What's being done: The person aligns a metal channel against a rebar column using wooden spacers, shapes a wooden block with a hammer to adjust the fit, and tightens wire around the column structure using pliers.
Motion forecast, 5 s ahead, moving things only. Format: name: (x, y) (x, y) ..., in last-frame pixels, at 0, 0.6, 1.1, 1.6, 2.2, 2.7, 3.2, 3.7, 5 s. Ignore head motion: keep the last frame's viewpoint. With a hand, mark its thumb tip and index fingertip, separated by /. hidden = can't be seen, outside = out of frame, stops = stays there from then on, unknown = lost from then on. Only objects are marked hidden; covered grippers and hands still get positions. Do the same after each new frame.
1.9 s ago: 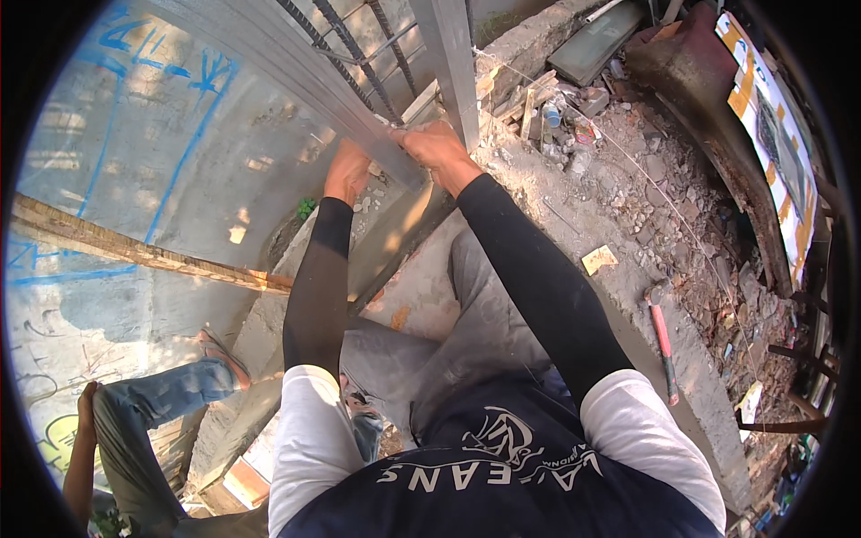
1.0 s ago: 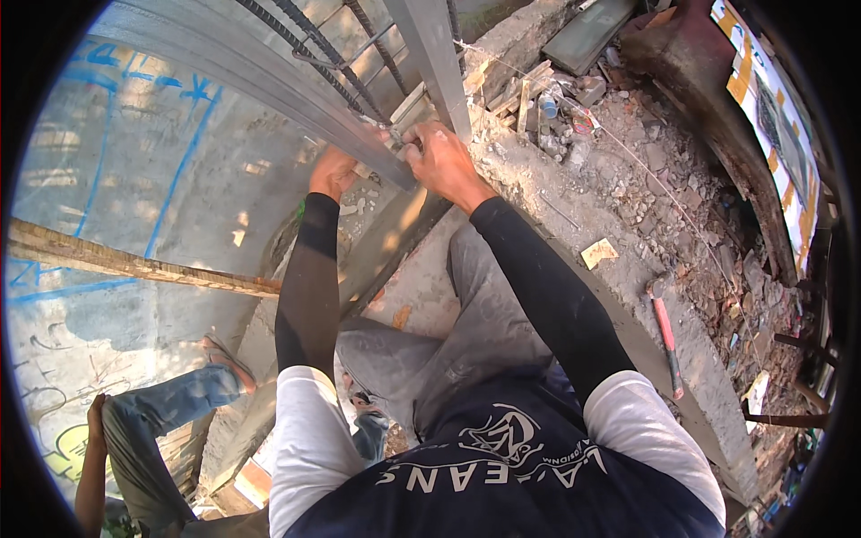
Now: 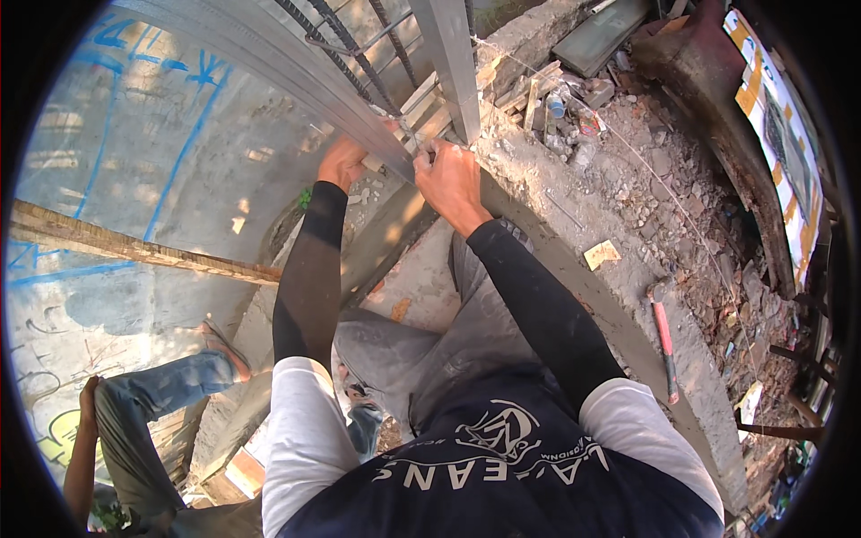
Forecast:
long metal pliers: hidden hidden hidden (587, 343) (587, 343) (582, 345) (472, 201) (454, 190) (457, 183)
right hand: (423, 155)/(427, 151) (419, 142)/(427, 146) (430, 135)/(426, 141) (630, 251)/(631, 245) (580, 358)/(587, 345) (585, 366)/(584, 358) (503, 220)/(485, 191) (479, 208)/(458, 182) (467, 182)/(448, 181)

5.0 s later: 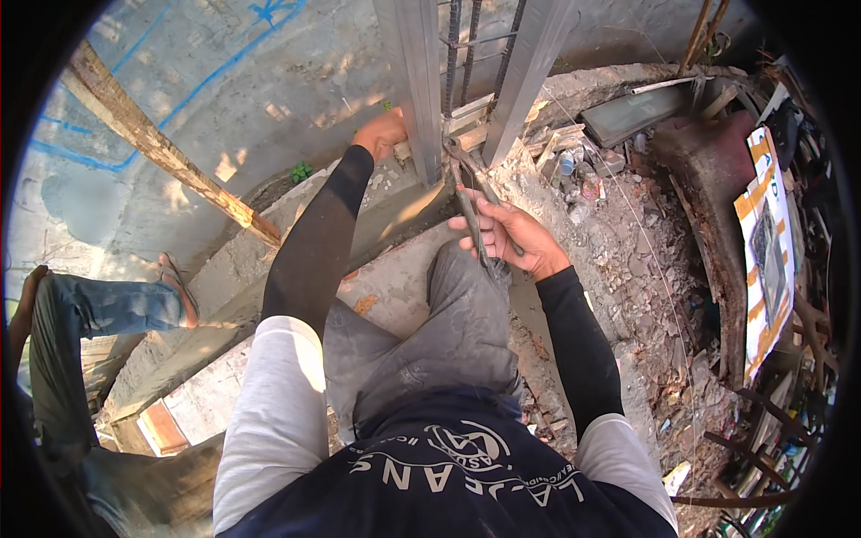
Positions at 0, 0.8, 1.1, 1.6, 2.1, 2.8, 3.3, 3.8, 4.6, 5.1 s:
long metal pliers: (475, 195) (473, 173) (475, 192) (478, 177) (472, 194) (481, 192) (472, 190) (473, 195) (478, 171) (474, 195)
right hand: (481, 198)/(460, 193) (492, 202)/(510, 174) (478, 207)/(482, 190) (488, 210)/(506, 196) (460, 230)/(475, 213) (479, 204)/(483, 214) (477, 218)/(485, 205) (493, 196)/(486, 217) (490, 208)/(509, 199) (472, 205)/(468, 217)

